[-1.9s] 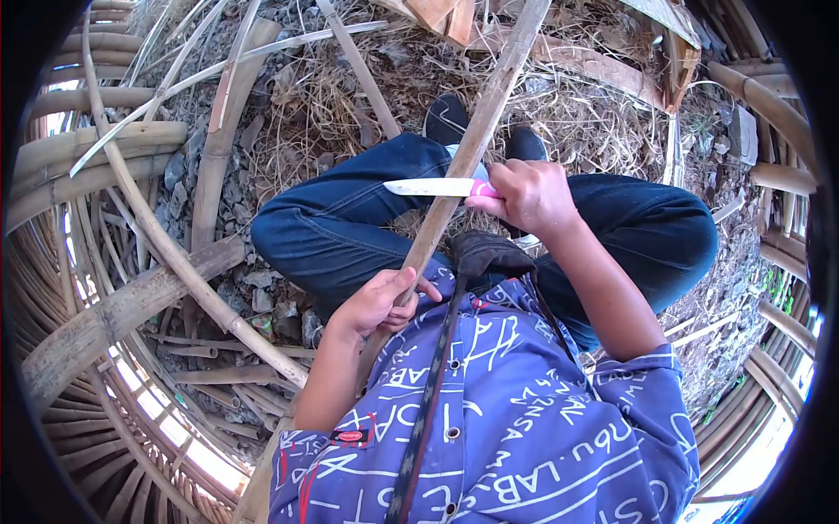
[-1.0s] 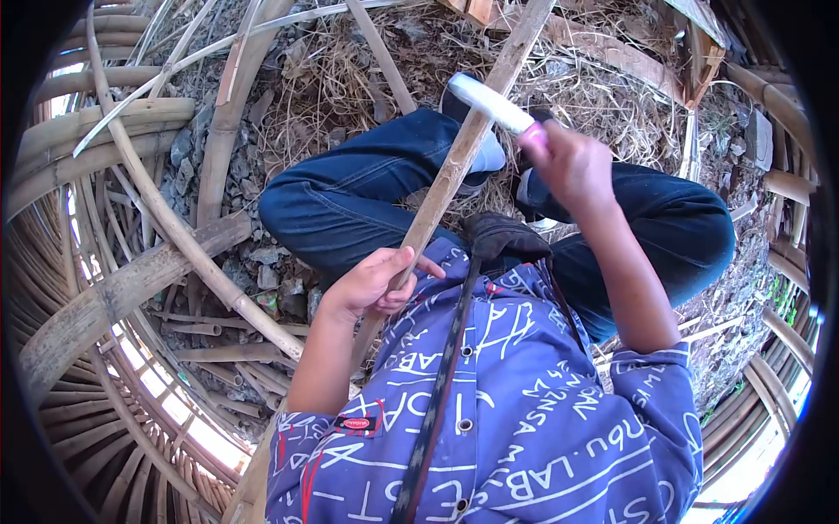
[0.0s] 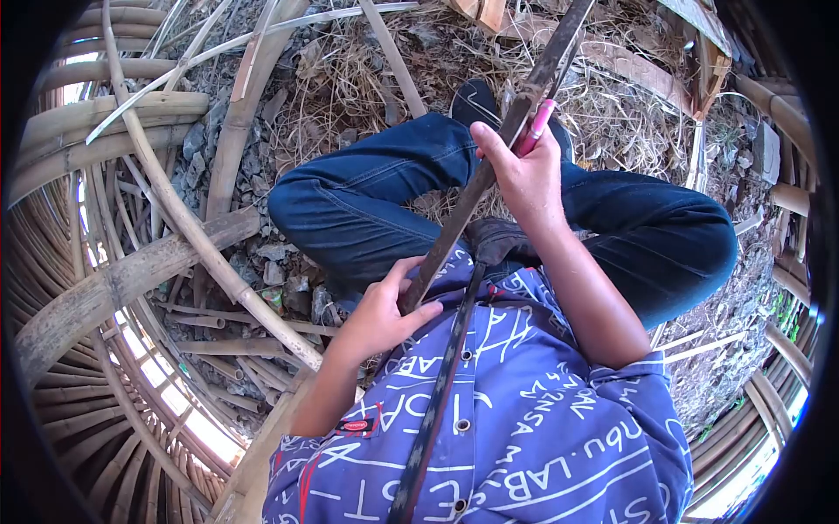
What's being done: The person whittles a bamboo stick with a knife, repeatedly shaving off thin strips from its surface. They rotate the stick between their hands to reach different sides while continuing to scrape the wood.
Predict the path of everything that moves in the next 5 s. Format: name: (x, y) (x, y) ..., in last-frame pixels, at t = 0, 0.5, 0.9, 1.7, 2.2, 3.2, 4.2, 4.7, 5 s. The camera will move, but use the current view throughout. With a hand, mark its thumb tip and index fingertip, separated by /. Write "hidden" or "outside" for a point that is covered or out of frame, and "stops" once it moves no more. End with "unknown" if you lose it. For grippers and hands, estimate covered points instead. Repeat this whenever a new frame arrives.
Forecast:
flat bamboo stick: (498, 155) (493, 139) (498, 140) (516, 140) (515, 146) (506, 117) (501, 119) (487, 112) (479, 110)
knife with pink handle: (547, 107) (581, 72) (574, 83) (466, 225) (473, 218) (526, 150) (475, 178) (556, 83) (507, 138)
left hand: (442, 307)/(426, 256) (428, 296)/(418, 272) (428, 280)/(426, 290) (454, 257)/(471, 261) (458, 261)/(471, 267) (437, 255)/(429, 284) (444, 251)/(443, 256) (426, 250)/(426, 276) (418, 232)/(430, 253)
right hand: (475, 124)/(496, 136) (503, 60)/(526, 90) (577, 98)/(553, 143) (476, 239)/(516, 234) (486, 230)/(533, 222) (534, 176)/(565, 192) (485, 195)/(528, 185) (564, 102)/(576, 122) (511, 161)/(520, 169)

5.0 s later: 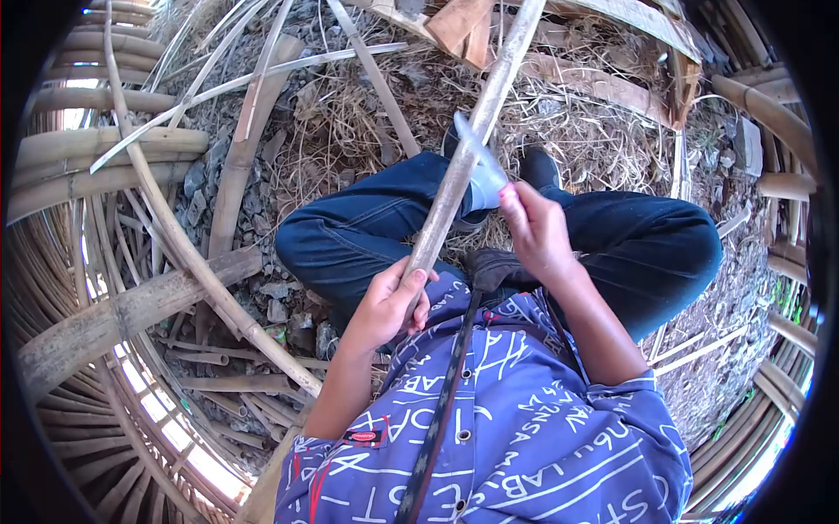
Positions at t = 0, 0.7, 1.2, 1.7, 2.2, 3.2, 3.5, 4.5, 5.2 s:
flat bamboo stick: (469, 149) (486, 141) (470, 144) (459, 144) (472, 152) (456, 134) (450, 133) (460, 134) (461, 139)
knife with pink handle: (496, 173) (462, 223) (456, 213) (451, 203) (575, 89) (461, 187) (456, 174) (575, 65) (453, 202)
left hand: (421, 264)/(433, 283) (457, 270)/(448, 280) (454, 259)/(447, 271) (449, 250)/(443, 270) (451, 280)/(448, 298) (441, 247)/(447, 272) (436, 244)/(443, 267) (430, 278)/(436, 298) (438, 281)/(440, 303)
right hand: (500, 194)/(510, 200) (470, 227)/(486, 236) (468, 200)/(482, 211) (464, 190)/(472, 191) (577, 94)/(580, 113) (474, 173)/(488, 187) (471, 160)/(485, 173) (579, 76)/(584, 90) (476, 199)/(486, 204)

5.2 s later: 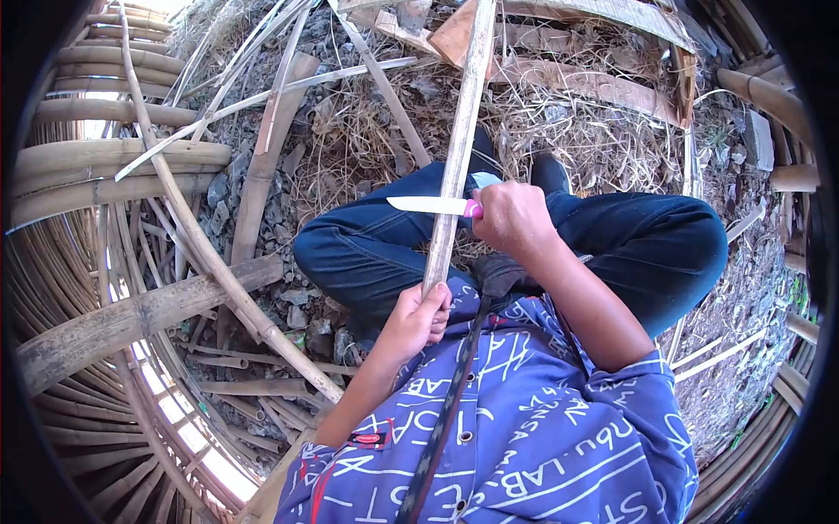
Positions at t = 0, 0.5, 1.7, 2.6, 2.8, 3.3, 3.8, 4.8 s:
flat bamboo stick: (460, 147) (451, 163) (449, 131) (463, 125) (461, 134) (451, 162) (461, 164) (452, 149)
knife with pink handle: (456, 207) (466, 139) (481, 99) (446, 209) (449, 208) (454, 175) (573, 62) (479, 166)
left hand: (442, 281)/(444, 303) (444, 277)/(445, 301) (437, 285)/(439, 307) (437, 282)/(438, 303) (441, 283)/(441, 303) (439, 285)/(441, 304) (438, 307)/(438, 328) (427, 268)/(434, 298)
right hand: (478, 203)/(488, 208) (488, 139)/(497, 144) (494, 103)/(497, 101) (460, 208)/(478, 216) (466, 208)/(480, 209) (475, 173)/(482, 175) (576, 72)/(589, 83) (491, 173)/(505, 187)

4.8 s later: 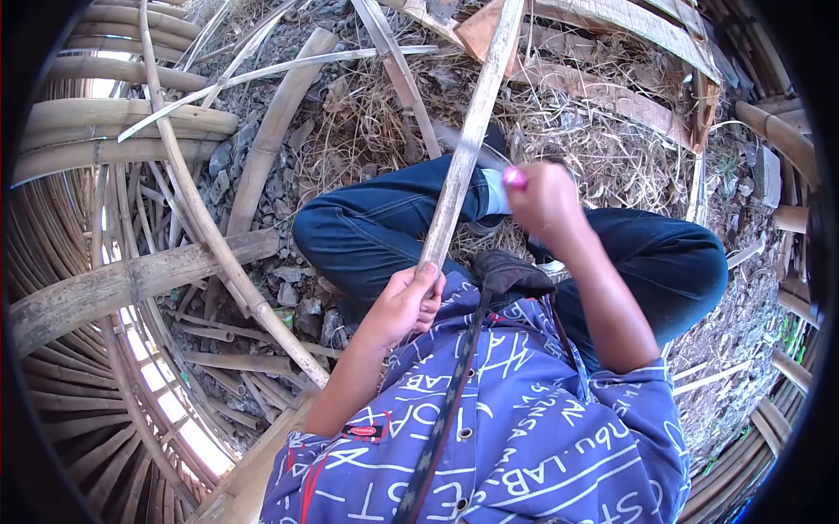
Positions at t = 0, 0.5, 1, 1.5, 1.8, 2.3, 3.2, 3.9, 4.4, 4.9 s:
flat bamboo stick: (471, 141) (463, 149) (463, 143) (471, 141) (472, 152) (456, 169) (470, 166) (469, 159) (467, 160) (473, 153)
knife with pink handle: (496, 162) (493, 133) (533, 110) (458, 222) (462, 216) (455, 199) (467, 209) (468, 189) (566, 85) (478, 209)
left hand: (432, 259)/(435, 290) (437, 271)/(437, 296) (423, 270)/(427, 298) (446, 264)/(450, 279) (451, 265)/(451, 274) (445, 258)/(445, 269) (442, 246)/(457, 267) (458, 241)/(463, 262) (450, 253)/(457, 276) (454, 248)/(464, 269)
right hand: (507, 171)/(518, 186) (510, 137)/(516, 140) (537, 119)/(548, 133) (470, 228)/(487, 236) (480, 213)/(496, 220) (472, 189)/(484, 194) (478, 212)/(493, 228) (485, 188)/(490, 187) (572, 90)/(581, 105) (484, 205)/(502, 222)

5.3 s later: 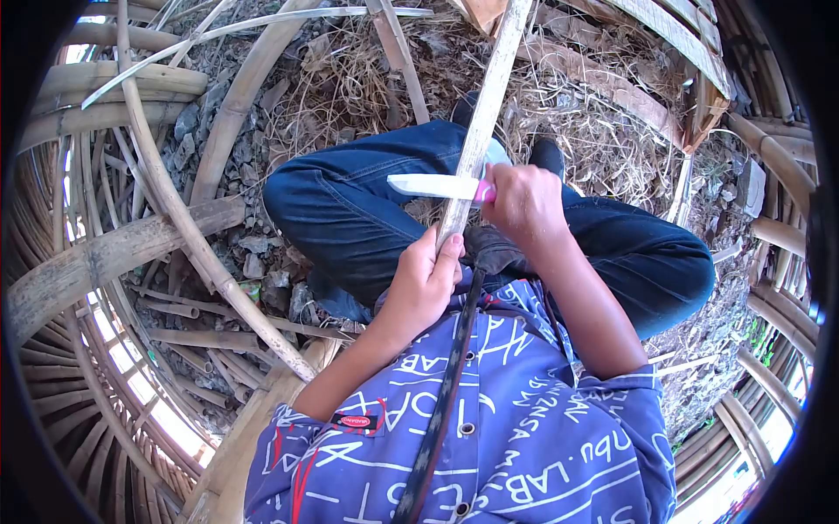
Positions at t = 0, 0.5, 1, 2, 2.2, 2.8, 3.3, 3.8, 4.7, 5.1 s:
flat bamboo stick: (482, 126) (494, 146) (491, 127) (488, 127) (493, 127) (507, 114) (512, 112) (515, 115) (512, 149) (508, 156)
knife with pink handle: (467, 189) (571, 79) (498, 186) (511, 118) (483, 160) (510, 130) (502, 189) (490, 210) (497, 186) (499, 162)
left hand: (460, 233)/(461, 250) (460, 257)/(462, 271) (455, 225)/(465, 247) (445, 238)/(442, 232) (451, 237)/(445, 233) (459, 233)/(451, 228) (466, 238)/(475, 239) (482, 269)/(478, 254) (516, 246)/(499, 236) (529, 241)/(507, 230)
right hand: (485, 177)/(499, 188) (579, 84)/(587, 99) (507, 186)/(518, 201) (534, 124)/(539, 132) (502, 157)/(513, 166) (529, 136)/(534, 142) (503, 196)/(511, 203) (505, 219)/(521, 228) (521, 176)/(531, 183) (524, 153)/(537, 158)

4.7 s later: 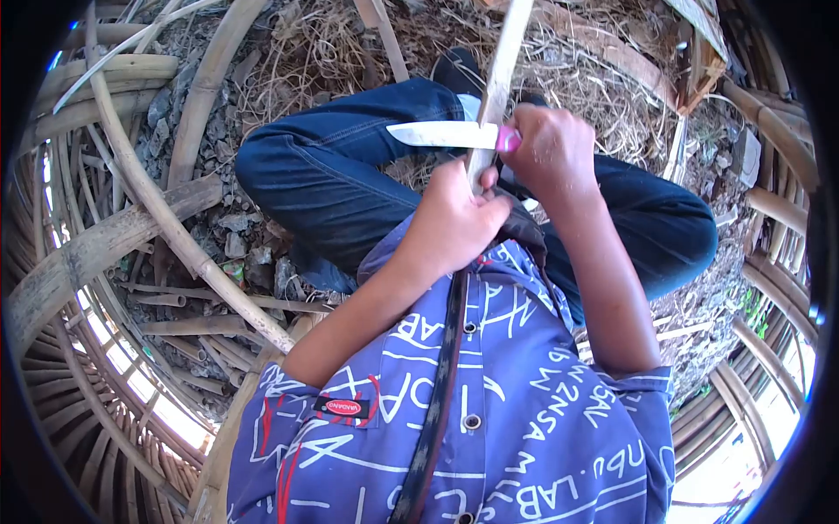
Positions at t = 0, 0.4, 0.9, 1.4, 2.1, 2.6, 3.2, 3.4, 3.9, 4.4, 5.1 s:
flat bamboo stick: (498, 92) (493, 98) (518, 91) (526, 97) (488, 88) (510, 90) (507, 81) (495, 77) (489, 77) (468, 54) (473, 37)
knife with pink handle: (482, 136) (484, 110) (578, 85) (506, 138) (482, 99) (604, 97) (492, 124) (484, 109) (595, 59) (533, 109) (534, 81)
left hand: (507, 200)/(487, 188) (522, 193)/(496, 180) (494, 135)/(507, 183) (514, 167)/(511, 195) (497, 138)/(496, 164) (502, 161)/(506, 183) (498, 155)/(502, 172) (493, 145)/(494, 161) (480, 148)/(489, 167) (456, 145)/(445, 166) (421, 216)/(399, 196)
right hand: (510, 124)/(521, 132) (512, 99)/(526, 105) (570, 100)/(576, 120) (524, 148)/(530, 154) (495, 95)/(507, 102) (588, 100)/(591, 119) (518, 132)/(528, 139) (508, 114)/(521, 119) (587, 63)/(592, 83) (523, 126)/(532, 141) (501, 77)/(499, 93)

